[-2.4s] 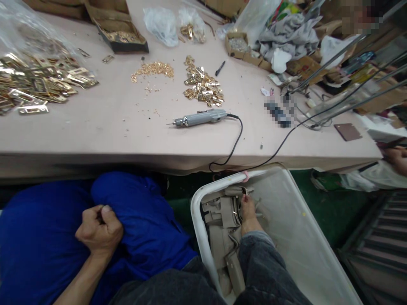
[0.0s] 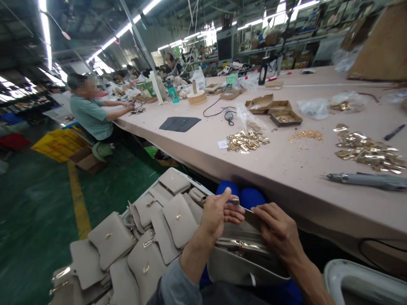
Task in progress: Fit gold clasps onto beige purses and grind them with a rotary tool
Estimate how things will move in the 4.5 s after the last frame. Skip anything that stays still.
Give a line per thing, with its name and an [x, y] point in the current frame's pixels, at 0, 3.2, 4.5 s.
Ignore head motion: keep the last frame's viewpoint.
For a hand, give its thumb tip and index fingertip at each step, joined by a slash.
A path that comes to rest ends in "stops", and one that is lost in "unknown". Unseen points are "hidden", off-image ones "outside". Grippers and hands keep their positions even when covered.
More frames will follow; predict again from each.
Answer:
beige purse: [243, 252] [255, 230] [247, 250]
gold clasp frame: hidden [349, 153] [248, 213]
left hand: [234, 190]/[239, 200] [252, 209]/[251, 214] [251, 214]/[253, 215]
right hand: [264, 217]/[250, 211] [348, 155]/[348, 158] [251, 207]/[251, 205]

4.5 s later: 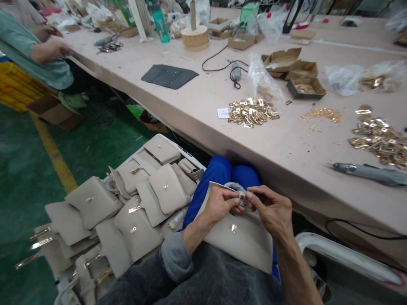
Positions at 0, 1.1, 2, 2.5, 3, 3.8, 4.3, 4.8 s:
gold clasp frame: [243, 199] [241, 203] [244, 204] [245, 197] [245, 194] [247, 195] [246, 195] [240, 191]
left hand: [247, 201]/[247, 200] [247, 210]/[241, 208] [241, 201]/[241, 210] [247, 201]/[252, 196] [246, 197]/[248, 194] [247, 193]/[248, 196] [246, 188]/[245, 197] unknown
right hand: [248, 194]/[247, 191] [241, 202]/[244, 198] [251, 209]/[244, 207] [247, 195]/[246, 200] [246, 197]/[245, 194] [246, 189]/[246, 196] [249, 186]/[247, 197] [243, 184]/[243, 194]

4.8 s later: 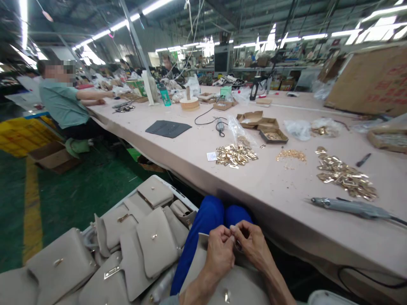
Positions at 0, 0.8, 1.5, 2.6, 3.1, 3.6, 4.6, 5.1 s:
beige purse: [230, 284] [233, 264] [231, 264] [227, 301] [226, 301] [226, 300] [226, 298] [235, 273]
gold clasp plate: hidden hidden [235, 164] [232, 233] [232, 232] [235, 232] [235, 233] [236, 228]
right hand: [233, 226]/[235, 238] [242, 177]/[243, 173] [234, 168]/[234, 165] [233, 225]/[233, 225] [232, 224]/[234, 222] [235, 225]/[234, 222] [235, 230]/[231, 226] [340, 203]/[364, 214]

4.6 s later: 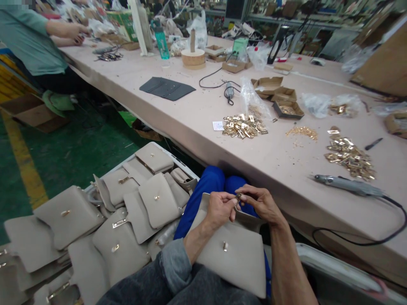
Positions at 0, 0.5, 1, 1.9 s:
beige purse: [228, 249] [236, 231] [239, 230] [241, 230]
gray corded rotary tool: [349, 186] [349, 186] [360, 182] [361, 180]
right hand: [240, 198]/[235, 194] [345, 181]/[363, 192] [352, 173]/[363, 182] [370, 166]/[374, 177]

